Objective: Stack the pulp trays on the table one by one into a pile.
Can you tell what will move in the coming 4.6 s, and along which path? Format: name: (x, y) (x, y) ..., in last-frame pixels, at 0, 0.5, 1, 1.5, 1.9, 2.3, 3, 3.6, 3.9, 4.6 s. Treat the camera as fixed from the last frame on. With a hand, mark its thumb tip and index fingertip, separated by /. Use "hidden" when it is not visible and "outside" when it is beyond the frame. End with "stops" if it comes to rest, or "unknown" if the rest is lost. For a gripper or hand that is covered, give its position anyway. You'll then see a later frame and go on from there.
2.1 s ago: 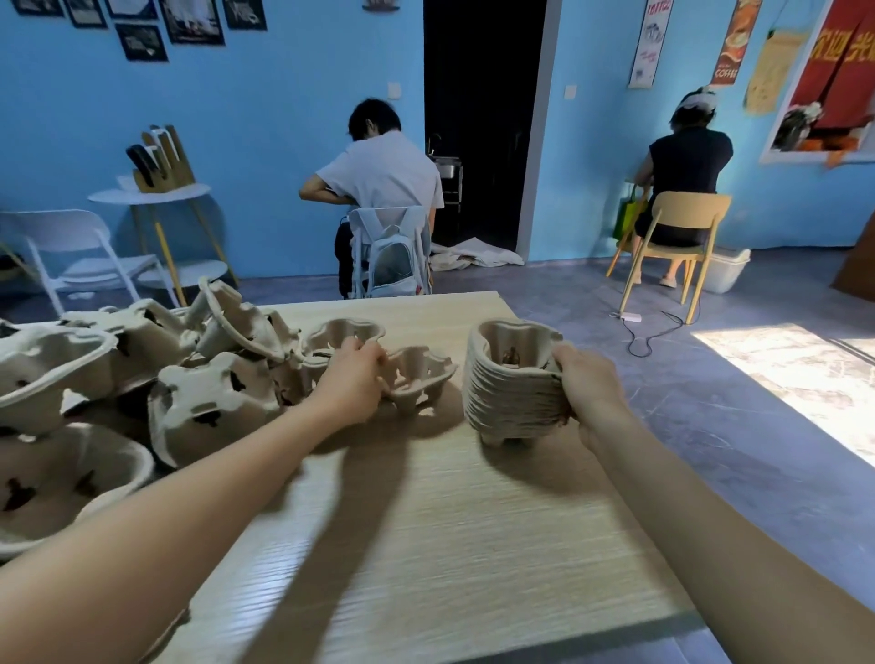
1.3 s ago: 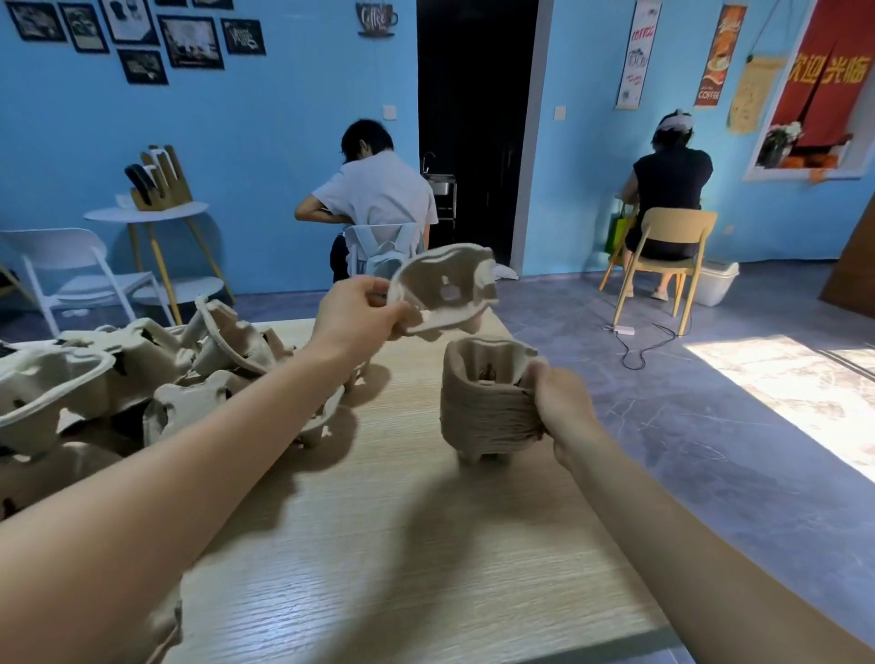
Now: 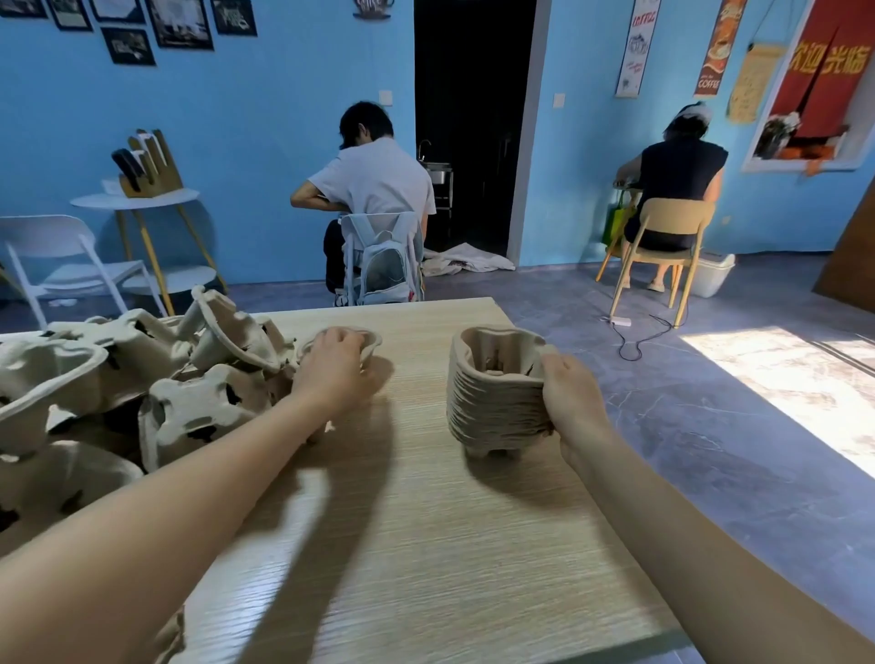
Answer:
tall stack of pulp trays: (499, 393) (499, 392) (499, 393) (498, 392) (499, 392) (497, 399) (497, 395) (500, 404) (503, 398) (471, 390)
pulp cup tray: (342, 349) (382, 356) (416, 383) (397, 346) (431, 288) (470, 321) (492, 283) (515, 340) (514, 345) hidden
left hand: (379, 364)/(363, 339) (397, 364)/(395, 370) (395, 364)/(385, 352) (366, 320)/(362, 331) (387, 292)/(389, 291) (436, 327)/(434, 280) (443, 283)/(453, 276) (467, 343)/(463, 343) (464, 349)/(455, 347) (374, 398)/(360, 376)
right hand: (548, 353)/(539, 375) (549, 357)/(539, 377) (549, 355)/(535, 371) (547, 357)/(536, 371) (545, 359)/(532, 373) (546, 352)/(531, 370) (547, 355)/(529, 372) (550, 358)/(531, 374) (561, 370)/(537, 377) (517, 360)/(509, 380)

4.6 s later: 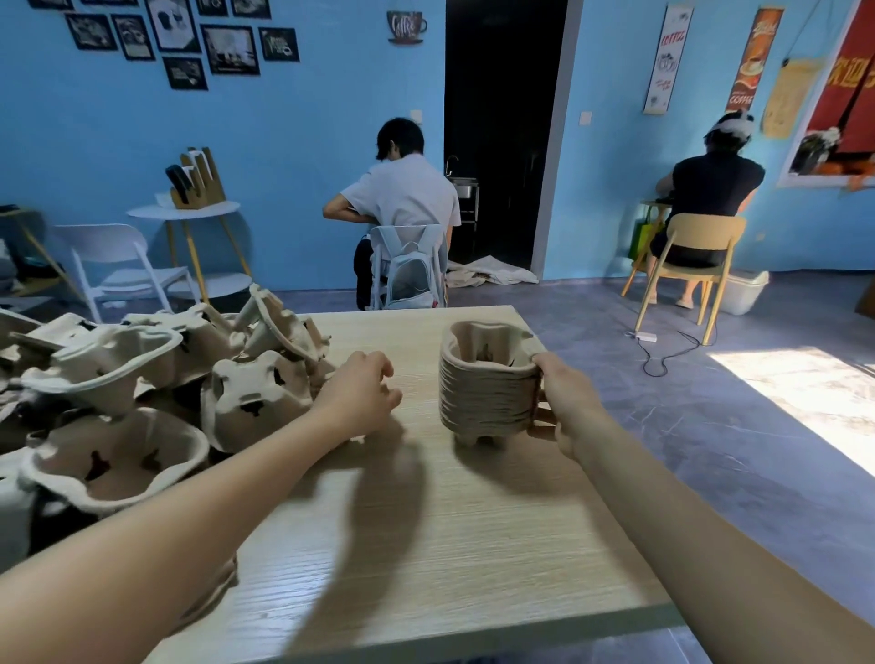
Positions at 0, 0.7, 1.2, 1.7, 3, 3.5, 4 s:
tall stack of pulp trays: (488, 383) (481, 384) (482, 384) (481, 384) (481, 388) (472, 383) (471, 382)
pulp cup tray: (349, 400) (385, 408) (366, 388) (376, 309) (485, 341) hidden hidden
pulp cup tray: (282, 327) (282, 327) (282, 327) (282, 327) (282, 327) (282, 327) (300, 318)
left hand: (401, 387)/(389, 369) (414, 413)/(403, 415) (384, 390)/(367, 391) (374, 325)/(372, 337) (464, 339)/(467, 313) (347, 316)/(340, 286) (267, 314)/(249, 298)
right hand: (531, 358)/(524, 375) (524, 362)/(512, 380) (524, 364)/(513, 381) (527, 365)/(513, 382) (529, 341)/(509, 366) (507, 357)/(505, 374) (506, 358)/(501, 376)

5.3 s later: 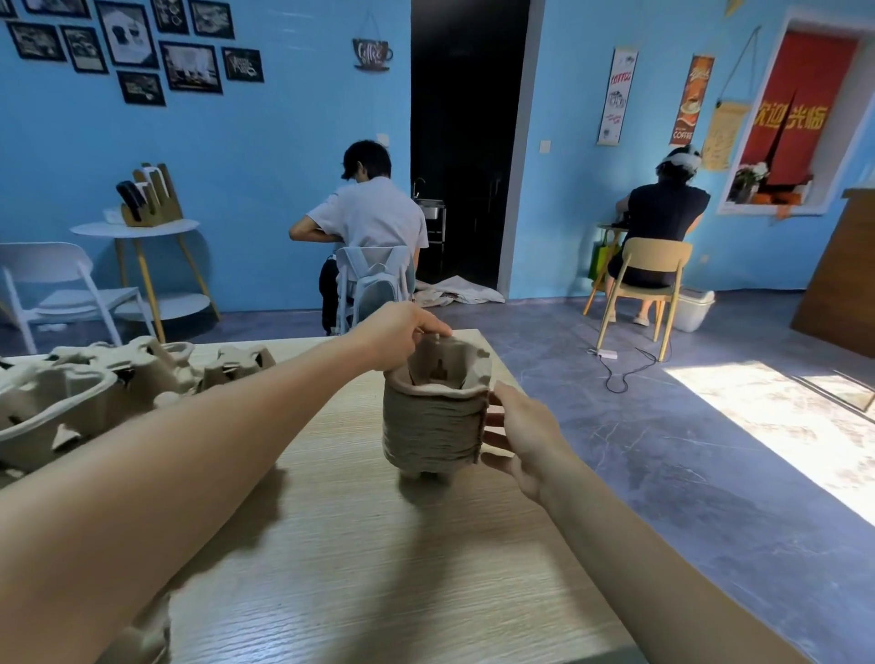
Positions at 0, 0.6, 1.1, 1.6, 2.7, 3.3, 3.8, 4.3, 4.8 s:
tall stack of pulp trays: (433, 422) (426, 414) (387, 422) (387, 422) (387, 421) (387, 431) (387, 433) (387, 423) (451, 389)
pulp cup tray: (162, 446) (162, 446) (148, 474) (144, 483) (126, 503) (326, 365) (355, 385) (368, 388) hidden
left hand: (411, 328)/(449, 329) (368, 347)/(373, 338) (233, 404)/(212, 368) (235, 413)/(208, 408) (235, 399)/(229, 410) (355, 334)/(352, 323) (342, 383)/(356, 380) (346, 380)/(340, 384) (418, 356)/(423, 368)
right hand: (486, 384)/(469, 400) (463, 391)/(459, 404) (428, 386)/(414, 408) (425, 388)/(414, 410) (425, 379)/(413, 411) (428, 367)/(418, 405) (428, 392)/(417, 410) (431, 383)/(416, 404) (481, 365)/(478, 377)

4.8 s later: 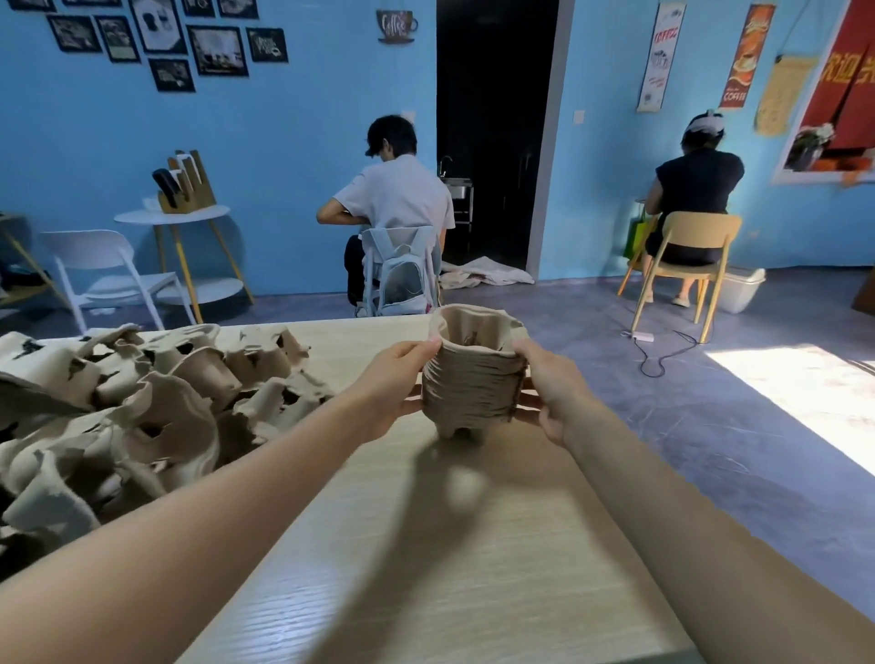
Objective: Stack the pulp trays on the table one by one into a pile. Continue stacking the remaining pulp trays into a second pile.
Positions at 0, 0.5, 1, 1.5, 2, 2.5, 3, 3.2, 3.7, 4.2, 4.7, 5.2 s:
tall stack of pulp trays: (473, 372) (508, 346) stops
pulp cup tray: (283, 407) (283, 407) (283, 407) (283, 407) (275, 406) (394, 445) (400, 502) (388, 503) (390, 505) (407, 521) (401, 530) (409, 496)
pulp cup tray: (167, 431) (167, 431) (167, 431) (167, 431) (167, 431) (167, 431) (167, 431) (133, 452) (205, 402) (399, 439) (408, 478) hidden
left hand: (438, 338)/(444, 351) (477, 323)/(477, 331) (387, 437)/(381, 418) (323, 499)/(323, 475) (323, 495)/(323, 473) (321, 497)/(322, 473) (316, 489)/(324, 459) (223, 407)/(232, 377) (129, 376)/(120, 384) (356, 408)/(344, 439) (361, 459)/(344, 496) (299, 436)/(294, 432)
right hand: (505, 348)/(502, 361) (536, 319)/(528, 334) (484, 408)/(489, 419) (324, 449)/(332, 420) (328, 410)/(327, 417) (450, 403)/(446, 421) (437, 443)/(436, 474) (426, 449)/(420, 472) (419, 445)/(421, 469) (460, 464)/(449, 468) (466, 447)/(460, 472) (456, 458)/(449, 460)

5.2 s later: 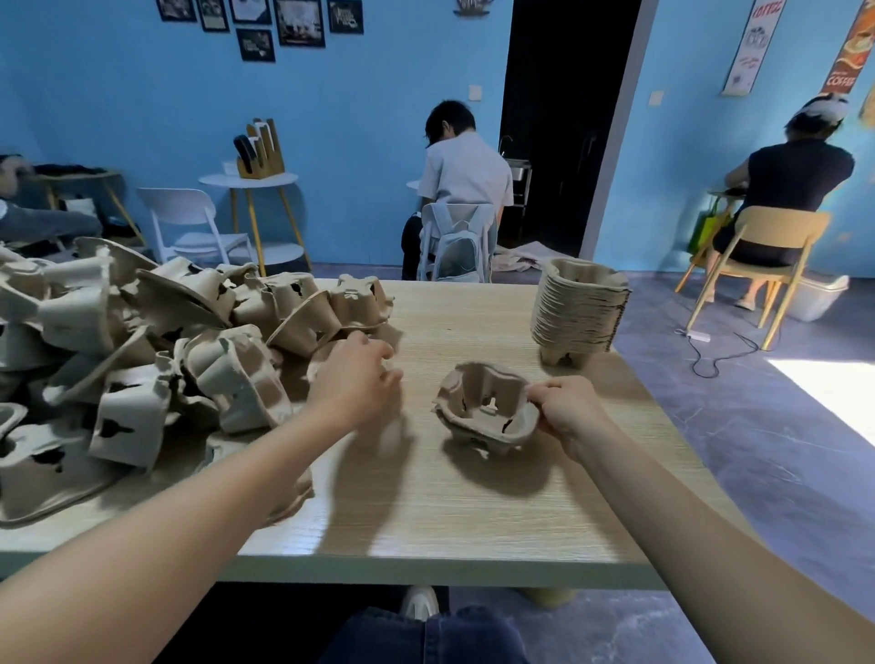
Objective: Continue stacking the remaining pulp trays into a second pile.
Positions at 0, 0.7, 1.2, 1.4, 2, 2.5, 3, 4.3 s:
pulp cup tray: (487, 422) (511, 417) (509, 415) (502, 414) (476, 424) (473, 426) (465, 405) (484, 407)
pulp cup tray: (344, 366) (416, 367) (411, 369) (398, 326) (480, 379) (474, 398) hidden hidden
pulp cup tray: (305, 323) (305, 323) (305, 323) (305, 323) (305, 323) (305, 323) (315, 312) (386, 396)
left hand: (399, 361)/(392, 360) (418, 382)/(426, 376) (386, 373)/(362, 369) (372, 335)/(369, 334) (459, 366)/(443, 330) (452, 381)/(438, 360) (317, 329)/(300, 296) (359, 371)/(344, 386)
right hand: (525, 400)/(518, 403) (546, 398)/(543, 395) (546, 396)/(545, 404) (537, 390)/(537, 401) (525, 389)/(535, 397) (510, 394)/(506, 404) (498, 385)/(506, 387) (519, 391)/(525, 391)

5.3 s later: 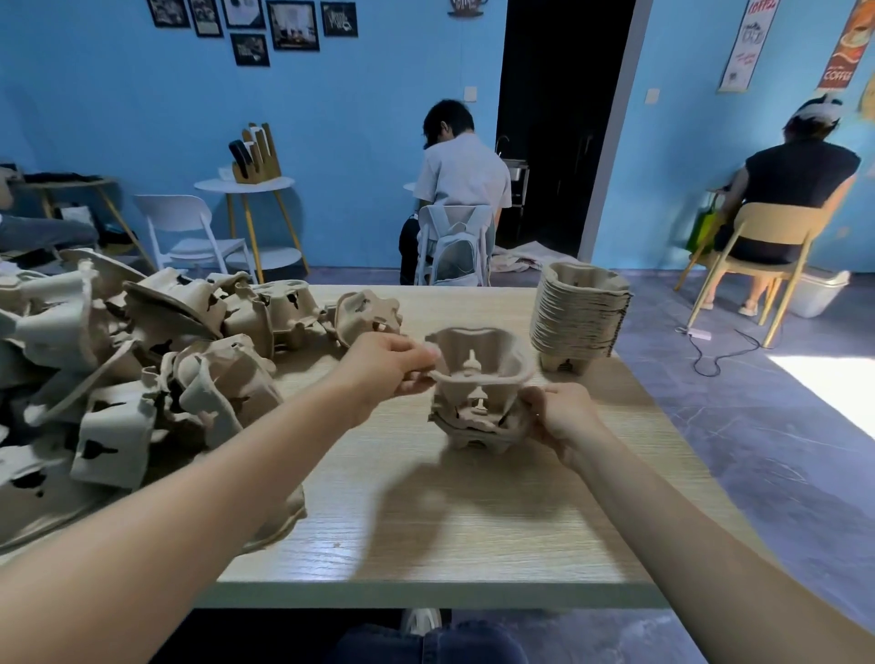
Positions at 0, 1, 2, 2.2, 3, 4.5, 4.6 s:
pulp cup tray: (480, 422) (477, 407) (473, 387) (473, 391) (486, 400) (473, 388) (471, 383)
pulp cup tray: (365, 316) (374, 313) (386, 299) (394, 302) (408, 361) hidden hidden
left hand: (434, 353)/(439, 364) (409, 340)/(392, 344) (374, 310)/(365, 310) (381, 313)/(376, 311) (388, 359)/(392, 361) (396, 325)/(401, 313) (372, 327)/(375, 313)
right hand: (517, 397)/(519, 404) (505, 388)/(513, 394) (489, 358)/(506, 367) (501, 369)/(516, 374) (513, 380)/(522, 387) (500, 363)/(502, 368) (498, 359)/(502, 363)

